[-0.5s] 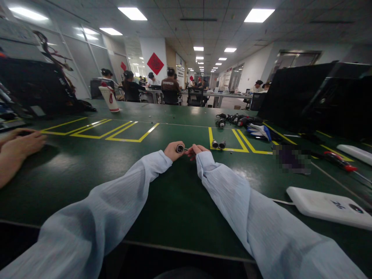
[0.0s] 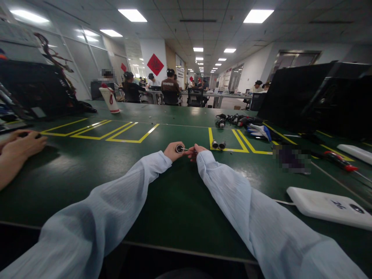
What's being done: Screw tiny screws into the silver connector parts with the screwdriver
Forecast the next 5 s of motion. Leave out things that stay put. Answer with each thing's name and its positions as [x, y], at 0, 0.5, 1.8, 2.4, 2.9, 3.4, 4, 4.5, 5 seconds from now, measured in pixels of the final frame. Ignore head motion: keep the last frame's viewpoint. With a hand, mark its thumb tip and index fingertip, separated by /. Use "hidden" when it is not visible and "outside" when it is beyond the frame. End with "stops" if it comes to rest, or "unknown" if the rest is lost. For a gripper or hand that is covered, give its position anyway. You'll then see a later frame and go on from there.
purple-handled screwdriver: [193, 150] [194, 153] [194, 151] [194, 153] [196, 152] [206, 153] [216, 153] stops
left hand: [188, 153]/[183, 152] [188, 157]/[185, 156] [187, 153]/[183, 152] [187, 154]/[184, 153] [190, 154]/[184, 152] [190, 152]/[188, 154] [205, 165]/[200, 164] [210, 170]/[203, 163] [188, 154]/[187, 151]
right hand: [193, 144]/[190, 149] [193, 146]/[191, 153] [196, 145]/[193, 150] [194, 145]/[192, 151] [198, 144]/[196, 150] [210, 142]/[209, 152] [220, 145]/[215, 151] [208, 149]/[209, 150] [207, 152]/[207, 156]

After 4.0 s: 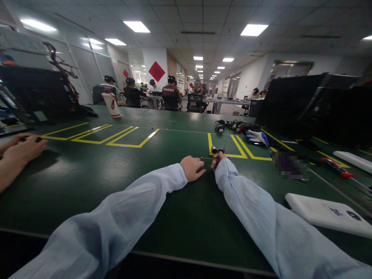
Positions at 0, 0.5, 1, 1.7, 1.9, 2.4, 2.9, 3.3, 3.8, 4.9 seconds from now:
silver connector part: hidden hidden [183, 157] [183, 155] [182, 155] [187, 163] [190, 163] [195, 166] [194, 168] [196, 171]
purple-handled screwdriver: [216, 159] [214, 159] [215, 160] [206, 162] [218, 163] [220, 165] [219, 166] [218, 170] [213, 176] [216, 173]
left hand: [205, 171]/[201, 170] [210, 175]/[203, 169] [188, 159]/[187, 157] [189, 158]/[187, 152] [188, 158]/[185, 150] [193, 168]/[190, 157] [194, 169]/[192, 157] [197, 172]/[197, 160] [198, 170]/[197, 163] [199, 172]/[200, 165]
right hand: [219, 151]/[214, 157] [208, 155]/[209, 156] [207, 158]/[207, 161] [199, 157]/[196, 159] [207, 159]/[207, 168] [207, 165]/[208, 172] [210, 163]/[209, 170] [205, 167]/[201, 168] [201, 173]/[197, 173] [202, 170]/[198, 172]

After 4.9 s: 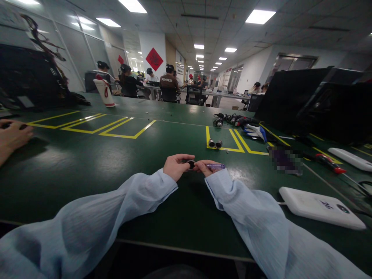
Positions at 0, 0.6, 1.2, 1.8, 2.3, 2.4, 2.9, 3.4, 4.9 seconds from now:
purple-handled screwdriver: [211, 166] [210, 166] [210, 165] [211, 165] [215, 159] [214, 159] [213, 161] [214, 164] [211, 168]
right hand: [197, 163]/[194, 164] [196, 163]/[193, 166] [197, 163]/[193, 165] [198, 161]/[195, 165] [203, 156]/[203, 164] [202, 158]/[202, 165] [202, 159]/[203, 166] [200, 159]/[196, 161] [198, 163]/[194, 166]

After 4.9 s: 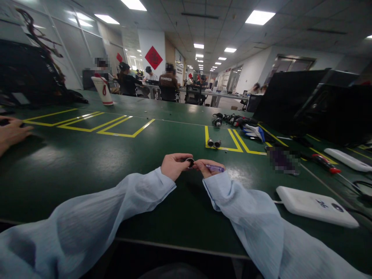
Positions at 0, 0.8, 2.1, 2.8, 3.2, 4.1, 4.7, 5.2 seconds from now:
purple-handled screwdriver: [210, 167] [205, 177] [212, 159] [214, 164] [210, 168] [213, 164] [214, 165] [213, 168]
left hand: [193, 163]/[193, 157] [192, 161]/[193, 157] [186, 157]/[186, 151] [192, 161]/[190, 155] [193, 161]/[192, 157] [194, 162]/[191, 156] [192, 161]/[191, 156] [191, 161]/[191, 157]
right hand: [197, 162]/[193, 165] [193, 169]/[188, 169] [200, 158]/[200, 166] [198, 159]/[194, 160] [196, 164]/[192, 164] [198, 160]/[193, 162] [199, 159]/[195, 160] [197, 162]/[193, 163]

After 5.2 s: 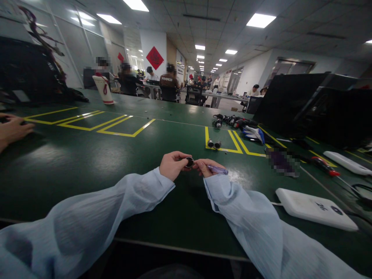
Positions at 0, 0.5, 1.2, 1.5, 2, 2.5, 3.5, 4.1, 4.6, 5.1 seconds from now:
silver connector part: [189, 162] [189, 163] [166, 135] [162, 131] [184, 149] [185, 166] [188, 170] stops
purple-handled screwdriver: [213, 168] [210, 169] [216, 156] [214, 157] [211, 161] [211, 166] [210, 171] [207, 168] [208, 169] [209, 174]
left hand: [191, 161]/[191, 158] [192, 161]/[193, 159] [169, 139]/[167, 132] [165, 135]/[163, 128] [189, 156]/[185, 148] [194, 174]/[188, 171] [196, 177]/[188, 174] stops
right hand: [197, 162]/[193, 164] [195, 163]/[192, 164] [205, 151]/[205, 155] [203, 152]/[203, 157] [209, 150]/[201, 161] [204, 163]/[205, 165] [200, 167]/[200, 170] [203, 167]/[203, 168] [202, 168]/[201, 169] [200, 172]/[199, 175]

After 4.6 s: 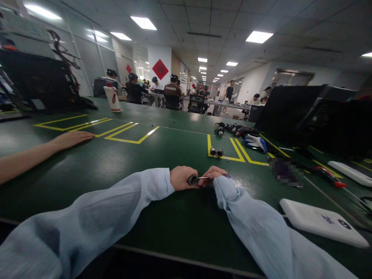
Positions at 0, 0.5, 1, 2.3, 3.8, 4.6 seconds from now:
silver connector part: [192, 180] [193, 180] [192, 177] [189, 170] [182, 148] [182, 145]
purple-handled screwdriver: [212, 177] [213, 182] [212, 177] [210, 175] [203, 175] [197, 145]
left hand: [199, 189]/[193, 183] [200, 188]/[194, 184] [198, 186]/[193, 181] [198, 178]/[194, 175] [189, 152]/[184, 151] [190, 148]/[186, 148]
right hand: [206, 176]/[205, 177] [205, 180]/[204, 183] [207, 176]/[207, 176] [205, 170]/[205, 172] [201, 173]/[197, 175] [191, 142]/[188, 147]

